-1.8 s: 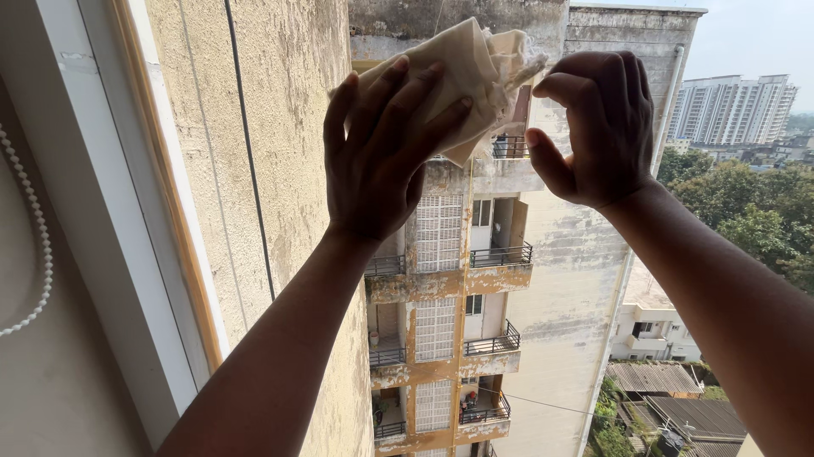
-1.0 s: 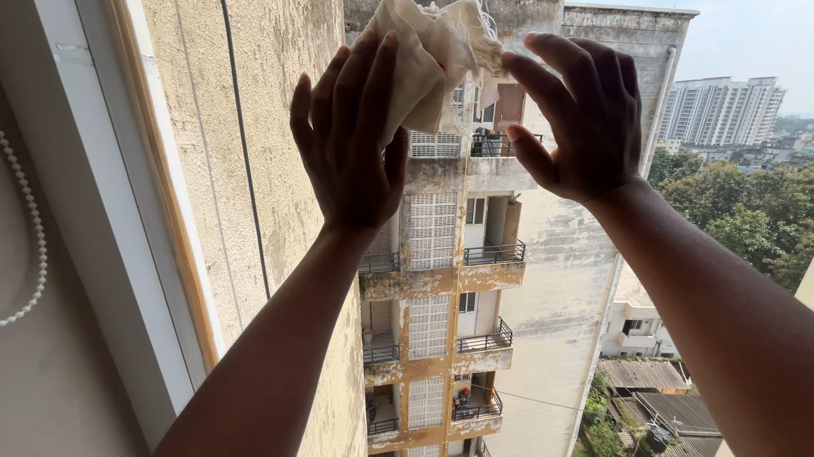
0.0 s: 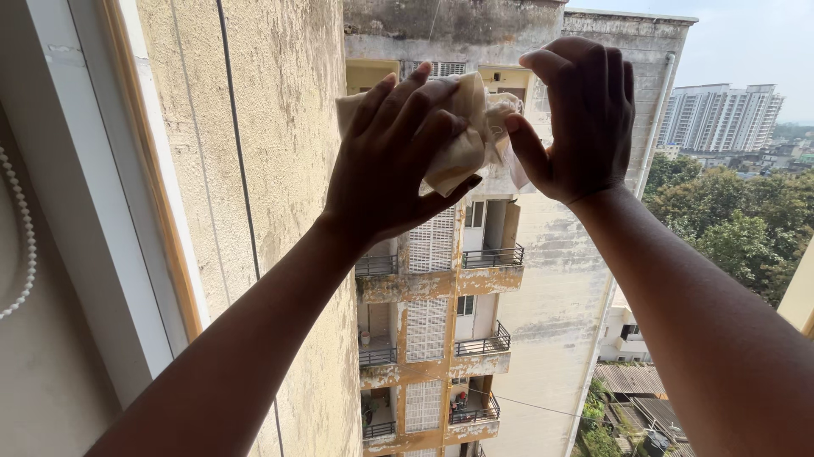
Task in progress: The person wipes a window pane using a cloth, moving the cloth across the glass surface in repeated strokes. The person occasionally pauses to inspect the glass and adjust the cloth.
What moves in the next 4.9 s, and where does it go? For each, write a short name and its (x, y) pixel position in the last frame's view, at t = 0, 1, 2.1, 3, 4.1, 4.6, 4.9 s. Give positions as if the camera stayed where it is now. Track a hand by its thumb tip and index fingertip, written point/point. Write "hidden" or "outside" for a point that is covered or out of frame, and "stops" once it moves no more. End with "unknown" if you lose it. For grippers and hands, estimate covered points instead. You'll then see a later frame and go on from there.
beige cleaning cloth: (443, 127) (377, 95) (358, 82) (329, 91) (318, 66) (353, 57) (359, 88)
left hand: (472, 160)/(452, 123) (388, 126)/(406, 89) (379, 111)/(366, 35) (384, 122)/(358, 66) (315, 78)/(303, 6) (397, 104)/outside (410, 142)/(367, 45)
right hand: (513, 113)/(536, 68) (517, 111)/(537, 78) (523, 109)/(541, 88) (527, 109)/(544, 93) (526, 110)/(539, 96) (512, 118)/(522, 104) (518, 108)/(524, 103)

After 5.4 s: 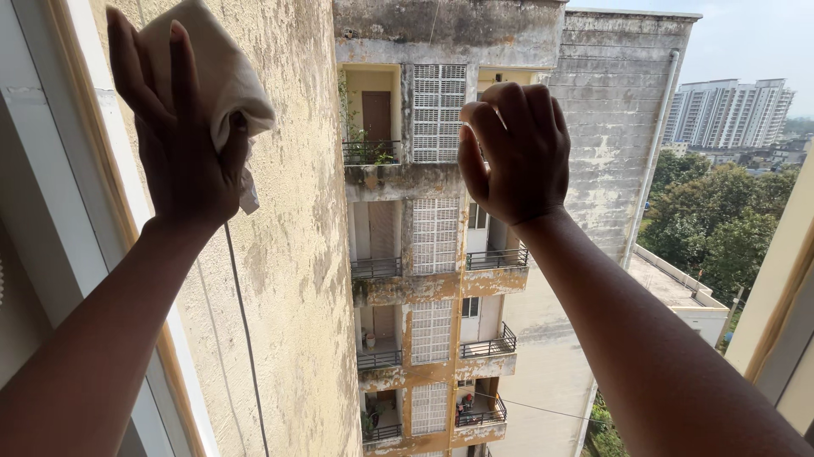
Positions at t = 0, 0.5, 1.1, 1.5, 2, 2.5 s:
beige cleaning cloth: (210, 83) (187, 74) (217, 121) (169, 92) (203, 117) (176, 111)
left hand: (255, 119)/(214, 55) (225, 121)/(224, 76) (252, 189)/(256, 139) (206, 116)/(170, 56) (245, 155)/(169, 87) (224, 146)/(106, 76)
right hand: (469, 124)/(473, 119) (471, 127)/(476, 128) (479, 127)/(487, 128) (506, 132)/(515, 127) (297, 141)/(305, 113) (205, 135)/(165, 110)

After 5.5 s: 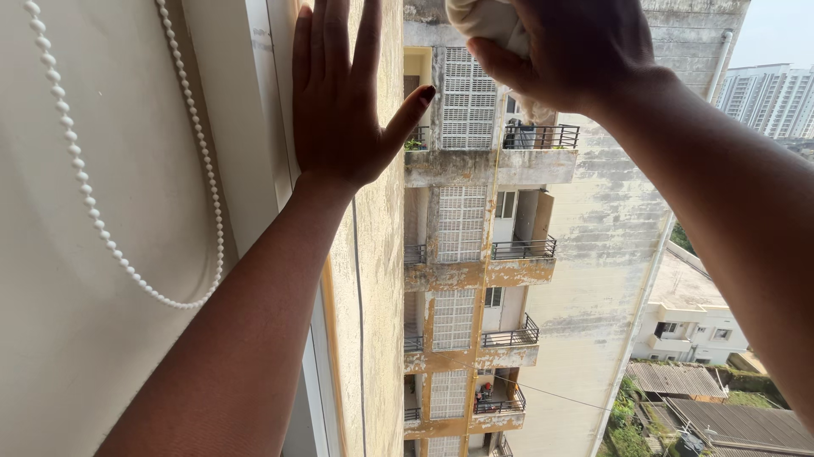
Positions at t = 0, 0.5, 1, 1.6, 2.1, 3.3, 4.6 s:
beige cleaning cloth: hidden (506, 59) (592, 44) (703, 25) (635, 69) outside outside
left hand: (433, 86)/outside (430, 94)/outside (427, 82)/outside (419, 77)/outside (408, 72)/outside (634, 60)/outside (611, 64)/(603, 7)

